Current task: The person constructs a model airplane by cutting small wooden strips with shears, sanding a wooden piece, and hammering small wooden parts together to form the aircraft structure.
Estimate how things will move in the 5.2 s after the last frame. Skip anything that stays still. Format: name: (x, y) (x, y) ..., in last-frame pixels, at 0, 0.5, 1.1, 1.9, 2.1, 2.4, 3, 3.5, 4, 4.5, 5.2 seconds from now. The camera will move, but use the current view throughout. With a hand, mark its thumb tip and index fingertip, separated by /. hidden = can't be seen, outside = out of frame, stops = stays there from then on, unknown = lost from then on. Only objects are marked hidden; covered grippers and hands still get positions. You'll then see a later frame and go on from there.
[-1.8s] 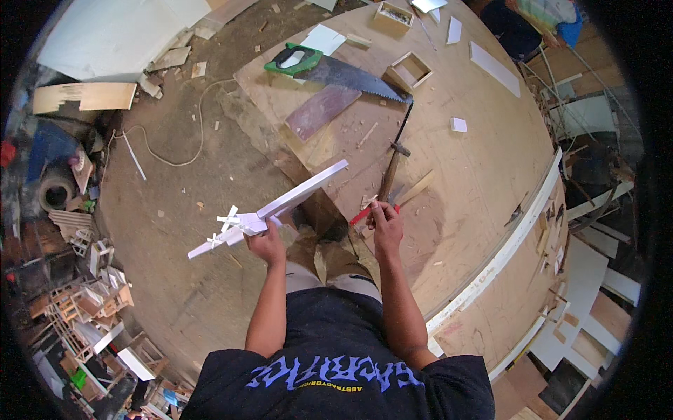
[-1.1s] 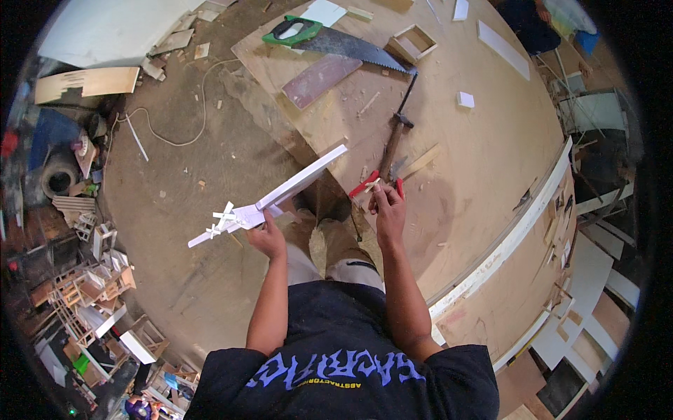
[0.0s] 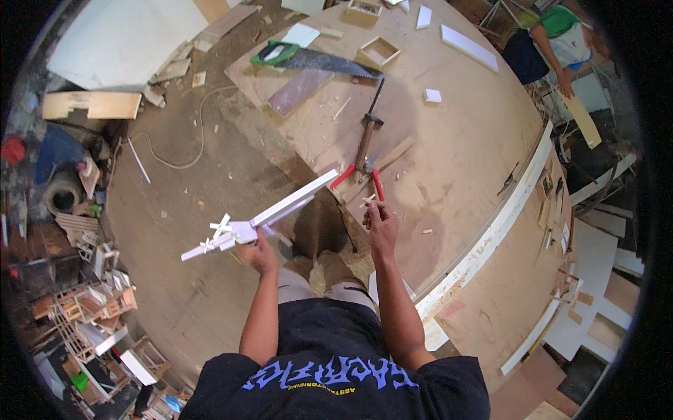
white wooden model airplane: (249, 231) (201, 182) (188, 79) (166, 42) (132, 57) (107, 77) (112, 43) (127, 15) outside outside outside
wooden-handled hammer: (366, 141) (368, 139) (363, 133) (229, 73) (200, 58) (171, 45) (153, 1) outside outside outside outside
small white cross-shaped propeller: (368, 199) (350, 148) (353, 135) (227, 83) (198, 75) (172, 56) (150, 13) outside outside outside outside
left hand: (257, 228)/(248, 229) (208, 187)/(198, 187) (189, 89)/(183, 85) (165, 51)/(162, 42) (133, 63)/(129, 61) (110, 79)/(106, 79) (116, 42)/(110, 45) (130, 14)/(126, 16) outside outside outside
right hand: (370, 202)/(365, 206) (349, 147)/(355, 148) (357, 135)/(358, 141) (225, 91)/(228, 94) (198, 73)/(199, 80) (175, 52)/(173, 58) (151, 9)/(153, 13) outside outside outside outside

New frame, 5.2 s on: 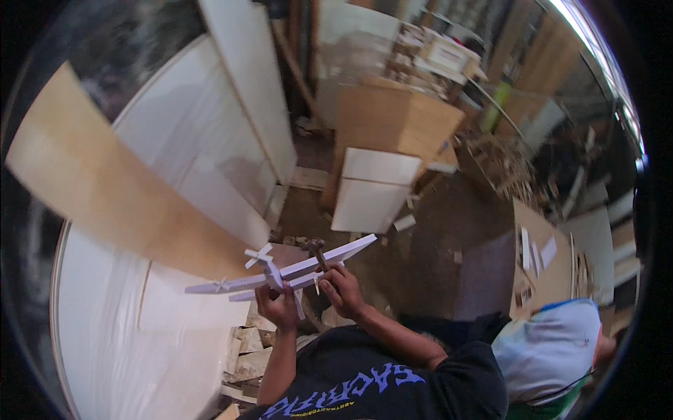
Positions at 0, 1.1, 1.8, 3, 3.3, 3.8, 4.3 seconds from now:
white wooden model airplane: (276, 278) (494, 168) (526, 180) (533, 213) stops
wooden-handled hammer: (322, 260) (519, 203) (533, 203) (544, 229) stops
small white cross-shaped propeller: (318, 281) (512, 202) (529, 196) (541, 222) stops
left hand: (285, 282)/(277, 288) (495, 174)/(490, 170) (526, 182)/(526, 178) (531, 211)/(533, 208) stops
right hand: (323, 282)/(324, 282) (514, 204)/(512, 206) (530, 197)/(529, 198) (541, 222)/(540, 223) stops

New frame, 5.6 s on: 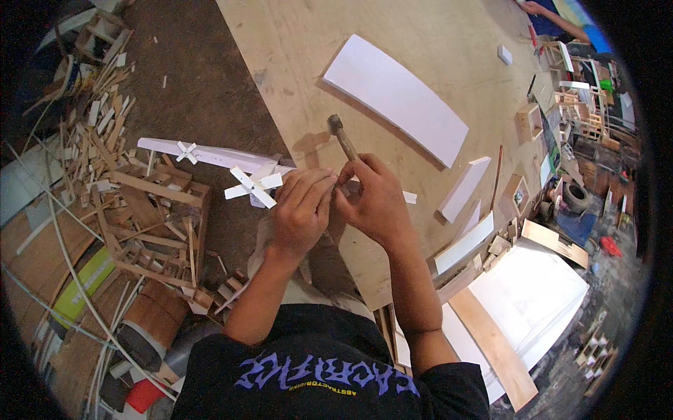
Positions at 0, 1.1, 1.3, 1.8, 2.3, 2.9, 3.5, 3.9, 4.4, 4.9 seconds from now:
wooden-handled hammer: (347, 147) (355, 153) (357, 152) (372, 204) (372, 211) (371, 210) (363, 208) (372, 210) (364, 211) (366, 211)
right hand: (340, 192)/(348, 176) (353, 191)/(350, 181) (352, 189)/(349, 178) (377, 223)/(378, 190) (374, 233)/(377, 202) (372, 230)/(374, 200) (369, 230)/(370, 200) (376, 232)/(379, 200) (370, 237)/(371, 205) (368, 234)/(369, 203)

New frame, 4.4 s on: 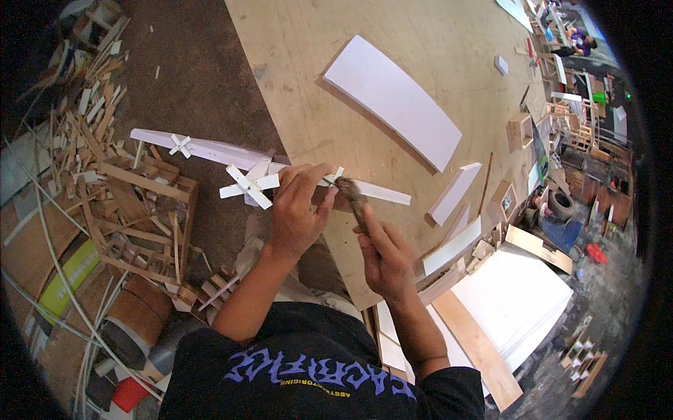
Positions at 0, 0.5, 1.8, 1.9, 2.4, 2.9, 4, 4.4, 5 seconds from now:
white wooden model airplane: (261, 167) (261, 166) (262, 167) (261, 169) (248, 159) (263, 154) (151, 119) (47, 106) hidden
wooden-handled hammer: (359, 211) (359, 212) (367, 220) (394, 235) (399, 208) (404, 215) stops
small white cross-shaped propeller: (334, 178) (335, 178) (333, 178) (332, 179) (323, 169) (330, 171) (222, 102) (98, 19) hidden
left hand: (336, 190)/(327, 168) (335, 188)/(330, 166) (333, 191)/(328, 168) (332, 192)/(326, 171) (320, 179)/(319, 165) (279, 223)/(279, 195) (161, 133)/(154, 142) (51, 110)/(55, 131) unknown
right hand: (363, 237)/(367, 206) (360, 235)/(364, 204) (365, 240)/(374, 215) (381, 247)/(398, 229) (376, 206)/(400, 189) (360, 191)/(363, 176) (297, 186)/(321, 160) (230, 168)/(226, 145) (225, 86)/(257, 36)

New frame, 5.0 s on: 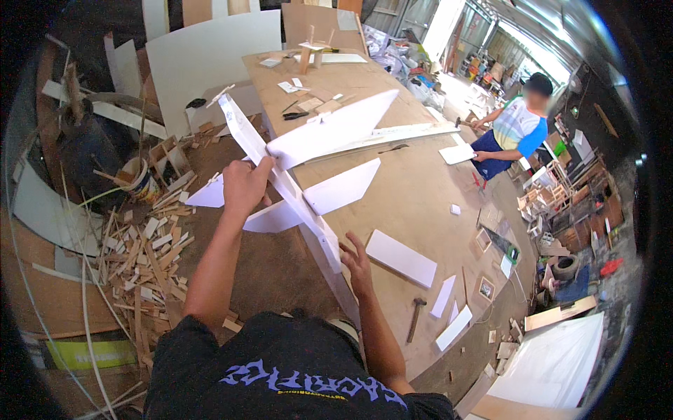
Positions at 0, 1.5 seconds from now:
white wooden model airplane: (273, 170) (381, 179)
left hand: (270, 158)/(266, 181) (331, 180)/(340, 171)
right hand: (345, 254)/(348, 236) (465, 224)/(451, 210)

